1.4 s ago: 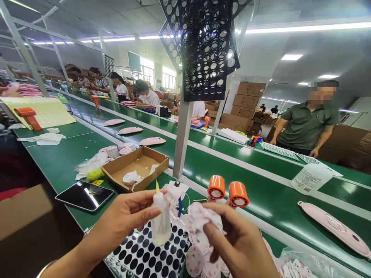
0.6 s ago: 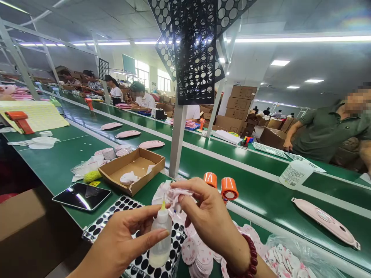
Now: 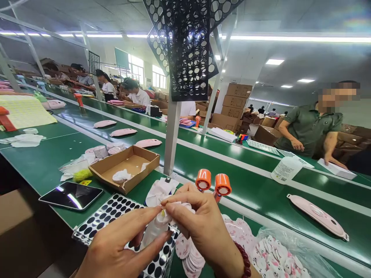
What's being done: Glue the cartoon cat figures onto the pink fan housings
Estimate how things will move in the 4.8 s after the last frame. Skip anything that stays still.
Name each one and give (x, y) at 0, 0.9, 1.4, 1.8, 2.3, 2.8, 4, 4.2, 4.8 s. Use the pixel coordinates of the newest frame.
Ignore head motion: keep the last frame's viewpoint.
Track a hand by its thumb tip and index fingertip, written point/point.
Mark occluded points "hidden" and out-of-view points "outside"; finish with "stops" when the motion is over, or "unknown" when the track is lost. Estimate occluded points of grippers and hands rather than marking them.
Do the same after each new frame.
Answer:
clear glue bottle with yellow nozzle: (156, 230) (163, 222) (165, 222) (169, 222) (172, 222) (170, 220) (174, 222) (176, 221) (181, 223)
crumpled white tissue: (180, 210) (187, 209) (188, 223) (189, 225) (190, 228) (188, 226) (198, 236) stops
left hand: (169, 229)/(167, 214) (173, 226)/(169, 210) (170, 222)/(171, 216) (169, 227)/(173, 223) (171, 224)/(175, 219) (168, 220)/(171, 217) (176, 217)/(179, 221) (178, 217)/(181, 220) (182, 218)/(185, 219)
right hand: (164, 208)/(158, 212) (178, 201)/(173, 205) (165, 222)/(167, 214) (169, 221)/(170, 223) (177, 224)/(167, 218) (171, 225)/(166, 220) (189, 217)/(174, 218) (188, 218)/(177, 226) (194, 216)/(188, 229)

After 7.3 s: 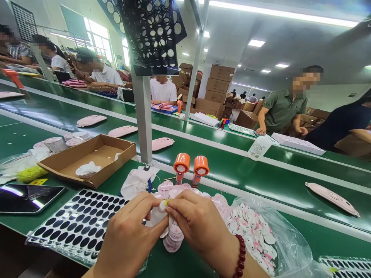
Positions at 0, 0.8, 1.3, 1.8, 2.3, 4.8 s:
clear glue bottle with yellow nozzle: (159, 214) (159, 215) (156, 218) (150, 221) (138, 218) (120, 167)
crumpled white tissue: hidden (180, 219) (162, 228) (161, 214) (145, 227) (237, 188)
left hand: (161, 206)/(163, 214) (164, 209)/(166, 212) (162, 219)/(163, 219) (158, 225)/(159, 212) (137, 221)/(149, 203) unknown
right hand: (170, 206)/(165, 212) (183, 206)/(176, 218) (173, 209)/(163, 215) (157, 220)/(147, 226) (155, 217)/(153, 222) (234, 179)/(238, 175)

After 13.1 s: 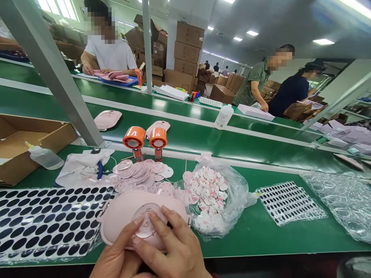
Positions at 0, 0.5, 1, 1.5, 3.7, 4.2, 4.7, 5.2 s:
small glue bottle with yellow nozzle: (251, 198) (251, 198) (251, 198) (251, 193) (270, 197) (253, 194) stops
pink fan housing: (142, 219) (150, 225) (159, 217) (155, 212) hidden hidden (146, 217) (145, 218)
pink printed disc: (148, 222) (159, 228) (169, 219) (166, 211) hidden hidden (155, 216) (153, 220)
white cartoon cat figure: hidden hidden hidden hidden hidden hidden (187, 195) (151, 221)
right hand: (128, 273)/(140, 227) (166, 222)/(169, 205) (184, 216)/(187, 198) (246, 195)/(254, 192) (260, 192)/(273, 190) (218, 195)/(216, 187) (189, 197)/(187, 201) (160, 230)/(146, 225)

